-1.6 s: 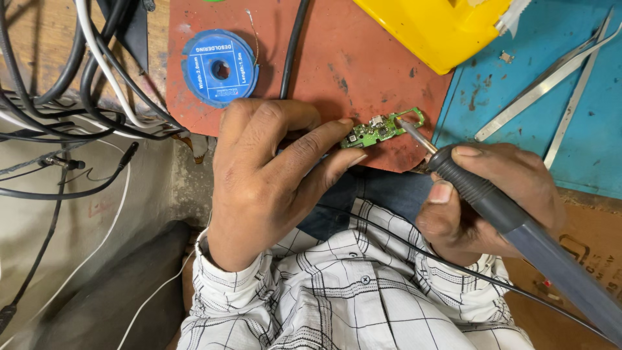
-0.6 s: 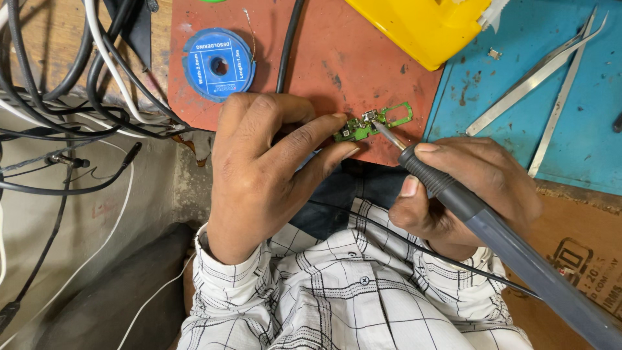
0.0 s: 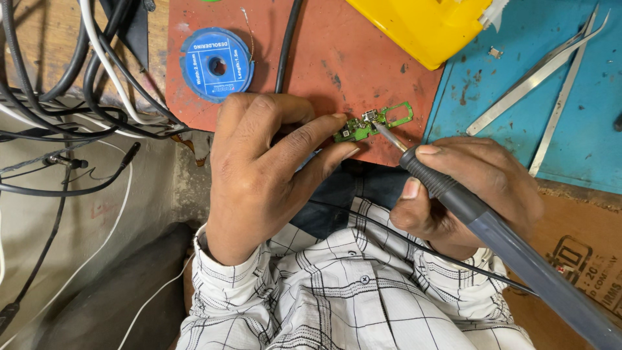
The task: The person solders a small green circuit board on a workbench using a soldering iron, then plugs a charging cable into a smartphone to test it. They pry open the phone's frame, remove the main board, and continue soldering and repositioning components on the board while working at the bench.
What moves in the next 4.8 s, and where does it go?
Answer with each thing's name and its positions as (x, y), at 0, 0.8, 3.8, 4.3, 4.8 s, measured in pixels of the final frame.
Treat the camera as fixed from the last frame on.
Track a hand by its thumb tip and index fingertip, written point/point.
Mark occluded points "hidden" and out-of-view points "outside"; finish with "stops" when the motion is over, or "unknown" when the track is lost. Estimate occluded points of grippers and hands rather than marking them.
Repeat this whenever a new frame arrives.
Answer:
grey soldering iron: (491, 227) outside hidden hidden hidden
small green circuit board: (372, 122) (397, 160) (428, 208) stops
left hand: (350, 151)/(338, 117) (404, 256)/(418, 223) unknown
right hand: (402, 188)/(434, 152) (580, 266)/outside outside outside outside

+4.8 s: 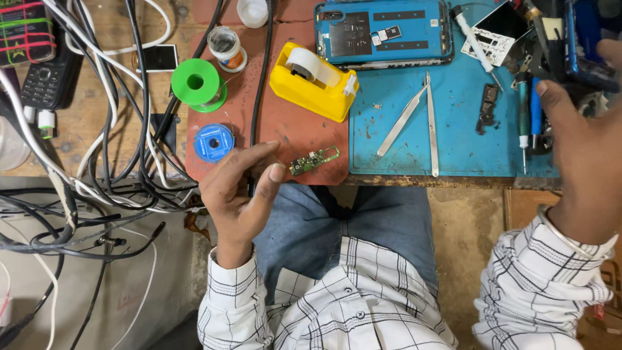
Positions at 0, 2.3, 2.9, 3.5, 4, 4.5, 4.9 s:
small green circuit board: (314, 160) (314, 160) (314, 160) (314, 160) (314, 160) (295, 156) (296, 198)
smartphone with loose blue frame: (589, 47) (455, 140) (315, 207) (303, 225) (298, 234) (282, 239) (281, 239)
left hand: (280, 163)/(270, 145) (248, 173)/(298, 169) (276, 192)/(340, 177) (263, 196)/(299, 162) (254, 216)/(300, 178) (239, 222)/(290, 183) (242, 221)/(292, 185)
right hand: (554, 96)/(600, 63) (502, 176)/(545, 160) (361, 161)/(353, 136) (319, 181)/(318, 169) (312, 155)/(309, 133) (299, 163)/(295, 147) (298, 199)/(292, 185)

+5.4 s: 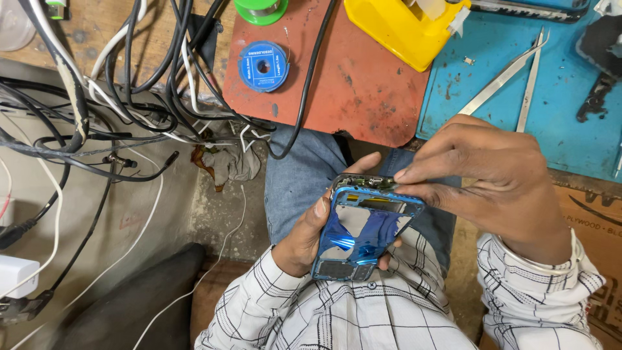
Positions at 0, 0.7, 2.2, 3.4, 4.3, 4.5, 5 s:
small green circuit board: (371, 182) (359, 185) hidden hidden hidden hidden hidden
smartphone with loose blue frame: (364, 228) (367, 224) (390, 225) (388, 226) (384, 208) (384, 206) (331, 223)
left hand: (319, 198)/(378, 159) (320, 196)/(381, 159) (339, 231)/(384, 166) (358, 243)/(388, 166) (355, 223)/(381, 165) (351, 214)/(386, 166) (286, 221)/(343, 188)
right hand: (411, 198)/(407, 175) (414, 208)/(380, 183) (371, 230)/(361, 204) (377, 212)/(376, 193) (368, 197)/(376, 180) (377, 204)/(371, 180) (309, 152)/(309, 143)

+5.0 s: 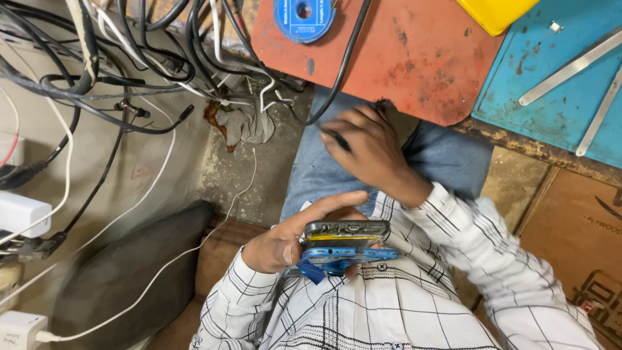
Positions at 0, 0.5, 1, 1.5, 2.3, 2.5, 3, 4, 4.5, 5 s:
smartphone with loose blue frame: (345, 245) (313, 257) (346, 244) (349, 249) (354, 251) (346, 232) (348, 225) (342, 223) (340, 224) (340, 228)
white charging cable: (265, 92) (250, 81) (336, 138) (353, 129) (357, 132) (340, 136) (379, 150) (376, 151) (380, 166) (408, 209)
left hand: (288, 243)/(363, 196) (260, 276)/(331, 194) (326, 296)/(352, 200) (335, 265)/(345, 231) (360, 275)/(366, 249) (358, 237)/(361, 220) (358, 229)/(359, 215) (354, 236)/(353, 221) (350, 236)/(350, 217) (353, 241)/(353, 217)
right hand: (326, 139)/(327, 128) (323, 64)/(323, 38) (407, 141)/(416, 133) (409, 160)/(408, 160) (403, 194)/(398, 172) (397, 197)/(391, 187) (403, 207)/(410, 186) (392, 216)/(399, 189) (393, 216)/(405, 188) (396, 224)/(411, 194)

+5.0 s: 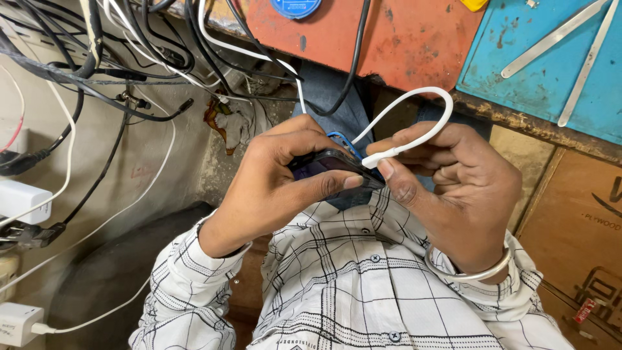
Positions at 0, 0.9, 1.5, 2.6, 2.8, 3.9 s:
smartphone with loose blue frame: (335, 175) (344, 176) (349, 152) (354, 153) stops
white charging cable: (394, 104) (406, 96) (482, 58) (493, 62) (500, 64) (498, 61)
left hand: (348, 186)/(348, 165) (368, 181)/(362, 159) (436, 132)/(380, 127) (440, 51)/outside (441, 55)/outside (449, 55)/outside
right hand: (389, 166)/(402, 136) (403, 161)/(411, 134) (441, 151)/(428, 106) (458, 157)/(438, 113) (453, 149)/(442, 100) (450, 134)/(448, 99)

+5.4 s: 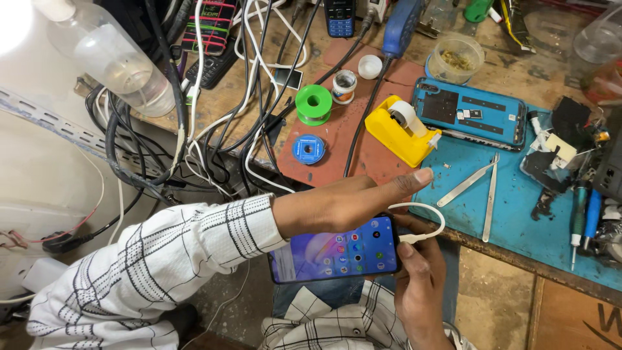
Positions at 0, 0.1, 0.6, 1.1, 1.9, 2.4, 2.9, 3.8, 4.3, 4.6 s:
small green circuit board: hidden hidden hidden hidden hidden hidden hidden (412, 226) (414, 205) (409, 211)
smartphone with loose blue frame: (333, 250) (327, 246) (287, 238) (286, 238) (276, 242) (275, 237) (267, 227) (368, 190) (380, 170) (377, 172)
white charging cable: (431, 209) (430, 212) (384, 252) (364, 239) (350, 268) (348, 265) (339, 245) (355, 267) stops
left hand: (422, 174)/(412, 225) (422, 178)/(391, 230) (361, 256)/(316, 246) (318, 264)/(322, 247) (310, 269)/(314, 258) (309, 263)/(310, 248) (309, 248)/(309, 225) (377, 241)/(381, 246) (383, 224)/(398, 210) (376, 220)/(389, 216)
right hand: (409, 245)/(398, 218) (419, 253)/(395, 227) (375, 310)/(397, 286) (330, 273)/(344, 259) (328, 280)/(330, 257) (327, 287)/(333, 265) (318, 312)/(327, 274) (431, 241)/(425, 196) (427, 216)/(438, 180) (424, 167)/(470, 133)

